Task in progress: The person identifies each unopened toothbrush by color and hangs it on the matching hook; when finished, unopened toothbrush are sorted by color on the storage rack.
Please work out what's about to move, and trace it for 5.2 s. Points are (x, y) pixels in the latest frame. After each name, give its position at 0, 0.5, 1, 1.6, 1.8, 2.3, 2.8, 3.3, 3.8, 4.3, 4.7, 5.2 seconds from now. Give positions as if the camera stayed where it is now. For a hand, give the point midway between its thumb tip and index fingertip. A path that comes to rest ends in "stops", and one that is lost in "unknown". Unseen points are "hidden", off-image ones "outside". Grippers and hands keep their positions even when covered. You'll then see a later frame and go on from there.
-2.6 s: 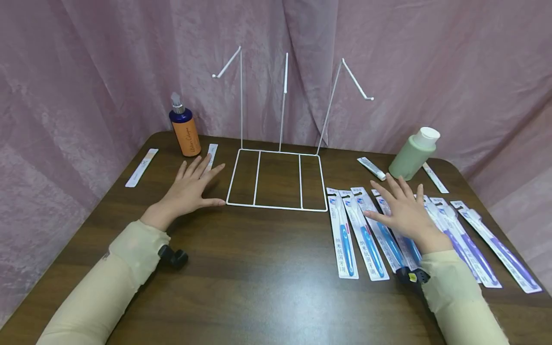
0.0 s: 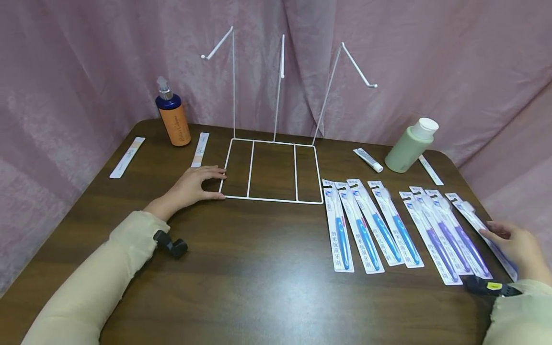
packaged purple toothbrush: (485, 235) (485, 235) (486, 233) (491, 216) (494, 201) (476, 160) (433, 136) (398, 128) (380, 132) (364, 130) (353, 119) (345, 107)
right hand: (481, 227) (481, 231) (484, 229) (491, 211) (489, 195) (475, 156) (434, 138) (400, 132) (384, 135) (365, 136) (354, 124) (345, 112)

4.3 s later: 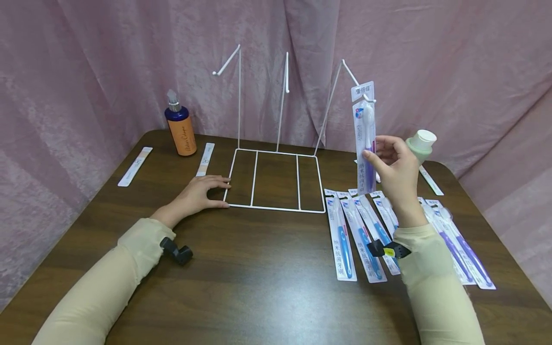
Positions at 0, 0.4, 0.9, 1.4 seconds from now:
packaged purple toothbrush: (365, 140) (355, 130) (346, 119) (339, 109)
right hand: (366, 146) (354, 134) (346, 123) (338, 113)

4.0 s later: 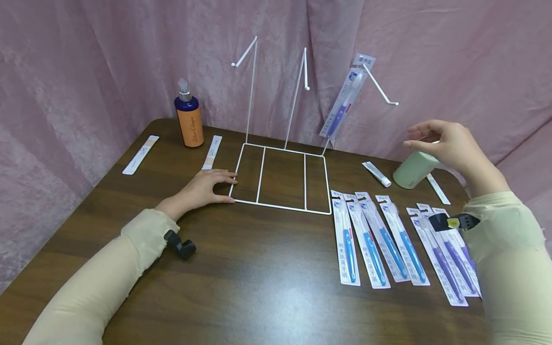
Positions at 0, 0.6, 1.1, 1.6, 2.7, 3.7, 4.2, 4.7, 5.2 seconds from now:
packaged purple toothbrush: (467, 253) (467, 253) (467, 253) (467, 253) hidden (469, 254) (482, 242) (487, 215) (459, 186)
right hand: (403, 140) (429, 179) (452, 210) (462, 235) unknown

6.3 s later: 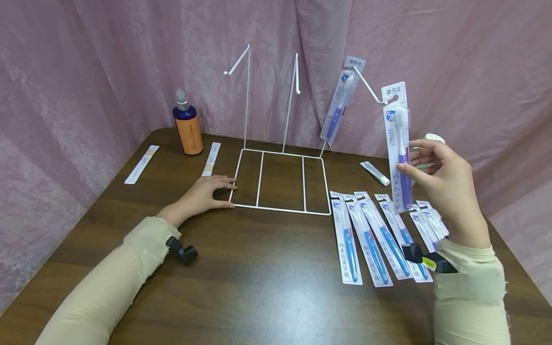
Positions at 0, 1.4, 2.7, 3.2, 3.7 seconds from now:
packaged purple toothbrush: (399, 149) (364, 137) (346, 109) (343, 107) (341, 105)
right hand: (398, 155) (363, 143) (344, 116) (339, 115) (344, 111)

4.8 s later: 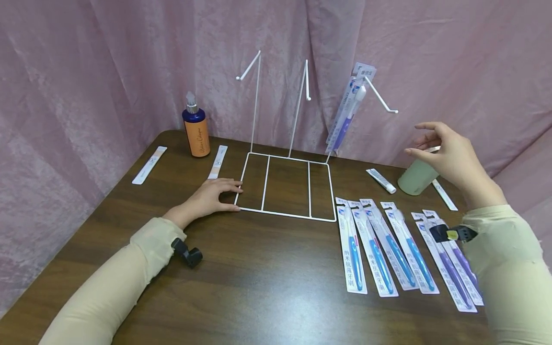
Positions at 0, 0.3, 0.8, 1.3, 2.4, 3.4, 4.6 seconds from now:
packaged purple toothbrush: (458, 257) (458, 257) (458, 257) (458, 257) (457, 255) (460, 255) (475, 214)

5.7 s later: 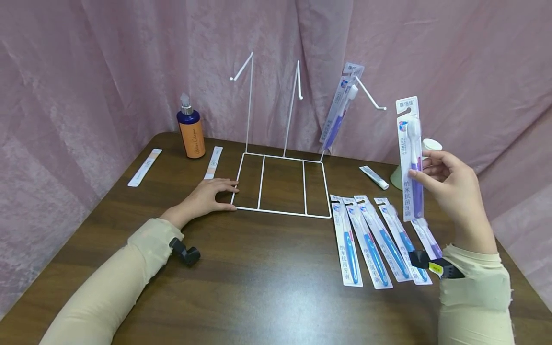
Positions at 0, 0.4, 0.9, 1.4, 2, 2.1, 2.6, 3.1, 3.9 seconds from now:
packaged purple toothbrush: (411, 160) (396, 154) (381, 157) (369, 150) (355, 136) (355, 134) (349, 125) (345, 119) (343, 114)
right hand: (412, 164) (397, 159) (382, 162) (368, 156) (355, 141) (353, 140) (346, 132) (342, 127) (339, 125)

